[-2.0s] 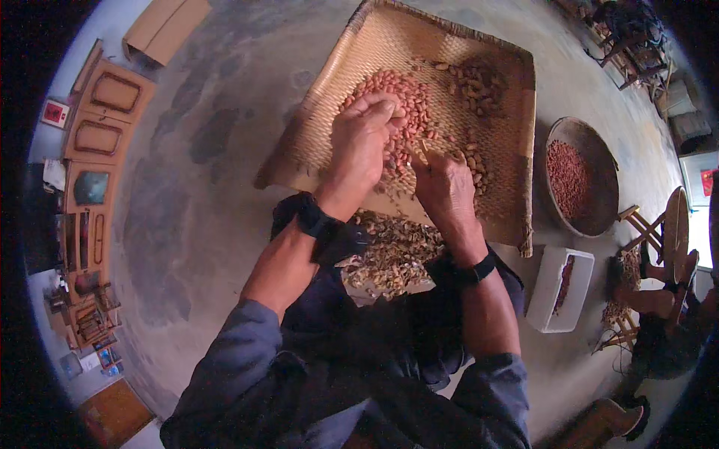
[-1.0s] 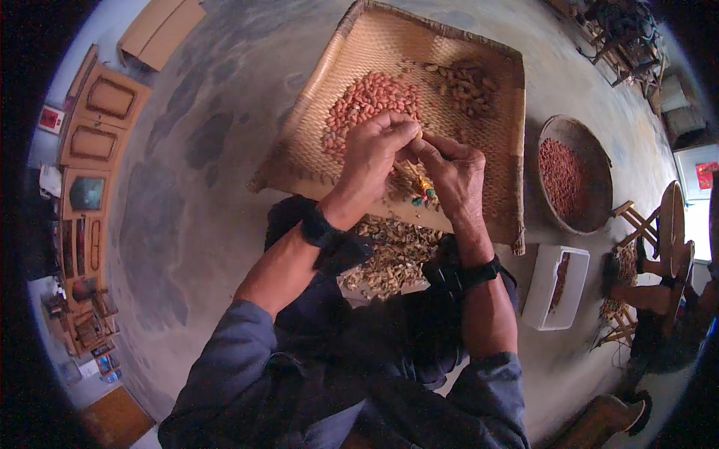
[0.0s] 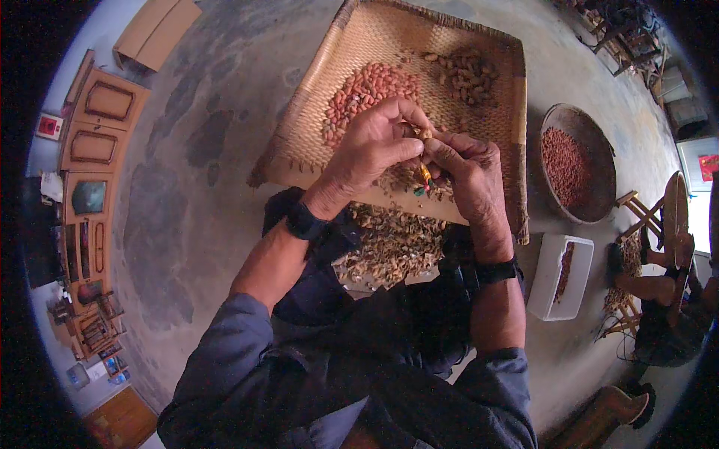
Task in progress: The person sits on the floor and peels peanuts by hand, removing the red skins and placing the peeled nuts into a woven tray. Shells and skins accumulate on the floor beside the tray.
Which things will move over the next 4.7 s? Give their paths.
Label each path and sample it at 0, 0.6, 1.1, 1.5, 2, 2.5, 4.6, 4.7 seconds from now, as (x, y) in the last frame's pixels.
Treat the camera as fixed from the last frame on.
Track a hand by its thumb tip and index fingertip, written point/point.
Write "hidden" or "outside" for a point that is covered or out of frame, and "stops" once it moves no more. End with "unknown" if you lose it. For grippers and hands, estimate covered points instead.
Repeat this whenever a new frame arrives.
left hand: (419, 145)/(427, 128) (421, 149)/(420, 132) (414, 117)/(404, 123) (398, 105)/(396, 111) (402, 120)/(406, 125) (431, 186)/(427, 191) (406, 135)/(409, 132) (405, 134)/(408, 131)
right hand: (429, 136)/(419, 144) (428, 137)/(420, 151) (435, 123)/(426, 132) (448, 126)/(452, 127) (440, 158)/(449, 165) (441, 157)/(449, 159) (416, 152)/(417, 164) (417, 154)/(419, 163)

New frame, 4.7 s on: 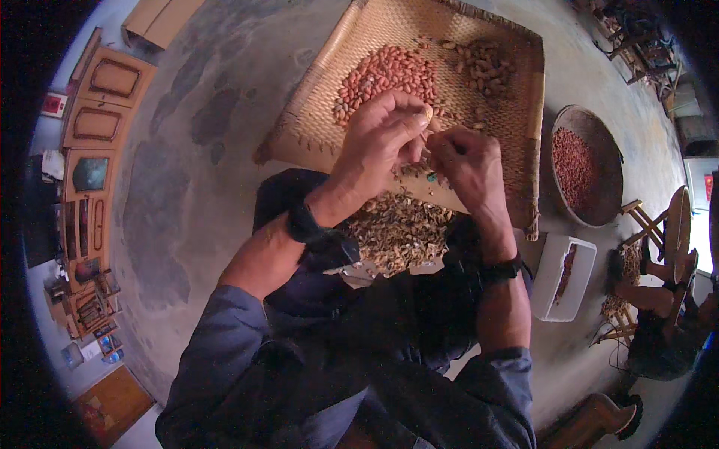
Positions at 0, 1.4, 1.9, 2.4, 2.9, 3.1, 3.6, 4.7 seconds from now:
bamboo peanut-cracking tongs with yellow and green binding: (428, 164) (442, 127) (445, 129) (444, 127) (448, 134) (448, 134) (439, 131) (439, 127)
pale peanut pod: (427, 113) (413, 102) (432, 108) (427, 98) (429, 90) (429, 91) (425, 91) (421, 83)
left hand: (424, 115)/(426, 113) (410, 105)/(412, 101) (424, 109)/(430, 105) (416, 99)/(424, 91) (409, 90)/(425, 90) (408, 91)/(424, 89) (412, 88)/(423, 89) (412, 85)/(424, 83)
right hand: (433, 139)/(434, 148) (440, 129)/(443, 131) (427, 131)/(437, 130) (442, 124)/(432, 124) (452, 123)/(434, 115) (452, 124)/(430, 121) (435, 130)/(424, 130) (427, 147)/(434, 121)

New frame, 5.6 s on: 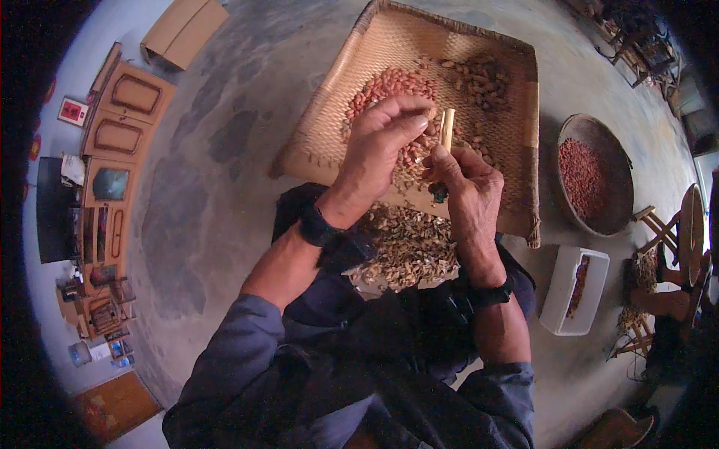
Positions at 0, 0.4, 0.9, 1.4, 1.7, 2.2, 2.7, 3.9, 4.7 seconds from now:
bamboo peanut-cracking tongs with yellow and green binding: (444, 147) (439, 148) (443, 148) (438, 152) (434, 154) (439, 145) (431, 143) (431, 166) (431, 166)
pale peanut pod: (431, 112) (429, 123) (430, 132) (433, 128) (434, 130) (426, 132) (423, 133) (421, 128) (429, 133)
left hand: (422, 118)/(429, 109) (426, 129)/(429, 115) (430, 142)/(436, 129) (430, 125)/(440, 125) (428, 125)/(437, 127) (424, 136)/(431, 121) (420, 137)/(428, 130) (413, 130)/(417, 128) (425, 143)/(430, 133)
right hand: (438, 148)/(430, 160) (439, 148)/(434, 154) (441, 154)/(440, 160) (434, 157)/(434, 158) (430, 156)/(434, 161) (436, 146)/(437, 158) (430, 146)/(429, 165) (436, 148)/(439, 142) (434, 134)/(433, 134)

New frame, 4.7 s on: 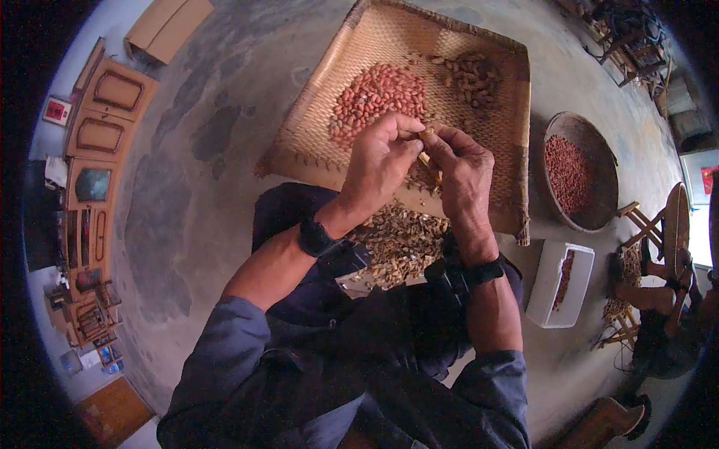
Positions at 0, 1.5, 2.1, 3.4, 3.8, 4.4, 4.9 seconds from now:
pale peanut pod: (422, 132) (418, 154) (421, 134) (421, 146) (418, 131) hidden hidden
left hand: (418, 142)/(423, 132) (412, 162)/(409, 152) (417, 143)/(412, 132) (414, 155)/(413, 142) (412, 139)/(403, 134) (414, 123)/(408, 126) (395, 114)/(405, 118)
right hand: (427, 133)/(426, 132) (420, 158)/(414, 161) (426, 132)/(417, 129) (423, 145)/(418, 147) (424, 134)/(417, 135) (437, 121)/(436, 123) (454, 118)/(457, 112)

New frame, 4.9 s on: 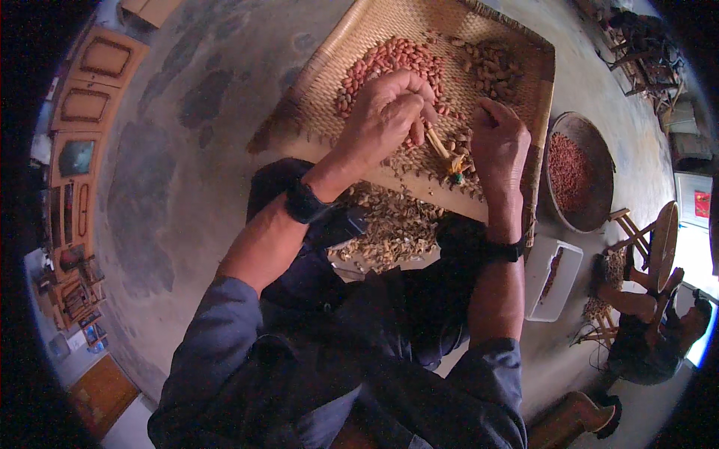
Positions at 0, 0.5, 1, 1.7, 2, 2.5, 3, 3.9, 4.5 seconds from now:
brown peanut pod: hidden hidden (440, 106) (426, 100) (425, 101) (428, 103) hidden hidden hidden
left hand: (421, 99)/(431, 104) (424, 106)/(432, 112) (428, 101)/(432, 95) (425, 109)/(438, 98) (421, 104)/(433, 97) (424, 106)/(438, 98) (406, 86)/(409, 83) (443, 189)/(449, 189) (436, 224)/(430, 217)
right hand: (477, 109)/(480, 103) (472, 109)/(475, 106) (453, 104)/(441, 106) (437, 101)/(430, 103) (432, 98)/(426, 98) (441, 98)/(430, 115) (460, 100)/(461, 101) (485, 141)/(488, 144) (471, 135)/(476, 137)

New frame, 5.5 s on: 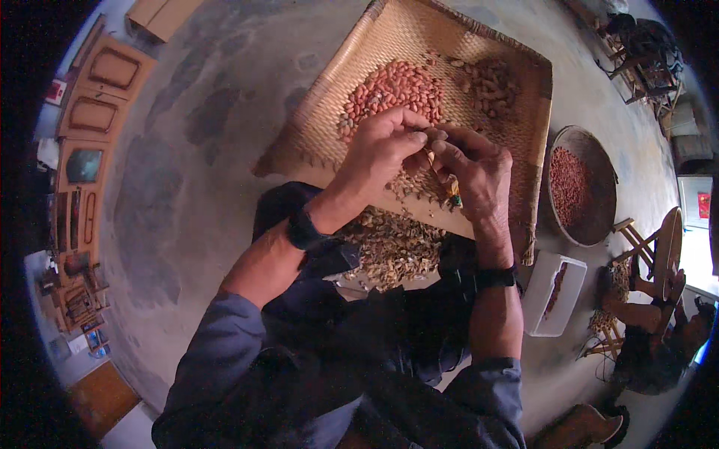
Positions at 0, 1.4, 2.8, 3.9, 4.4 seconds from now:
bamboo peanut-cracking tongs with yellow and green binding: (446, 180) (436, 166) (442, 161) (444, 151) (442, 148)
dark peanut pod: (434, 135) (421, 112) (437, 134) (435, 124) (434, 118)
left hand: (421, 134)/(431, 131) (408, 112)/(418, 107) (427, 128)/(434, 135) (418, 109)/(433, 120) (420, 115)/(426, 115)
right hand: (441, 139)/(436, 132) (440, 166)/(452, 165) (442, 163)/(454, 173) (434, 155)/(441, 135) (438, 151)/(439, 134)

